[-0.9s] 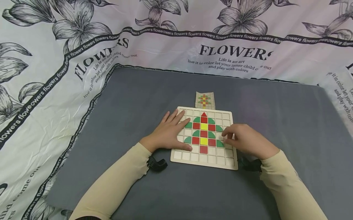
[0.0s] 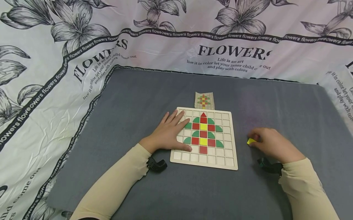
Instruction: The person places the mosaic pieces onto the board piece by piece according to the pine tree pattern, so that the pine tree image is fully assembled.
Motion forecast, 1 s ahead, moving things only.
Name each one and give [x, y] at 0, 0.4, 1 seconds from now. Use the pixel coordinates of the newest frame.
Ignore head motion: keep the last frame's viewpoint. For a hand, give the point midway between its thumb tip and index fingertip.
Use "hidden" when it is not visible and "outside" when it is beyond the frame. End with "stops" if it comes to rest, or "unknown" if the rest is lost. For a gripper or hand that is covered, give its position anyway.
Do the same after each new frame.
yellow square mosaic piece: [251, 142] [244, 146] [216, 150]
right hand: [249, 141] [245, 145] [222, 150]

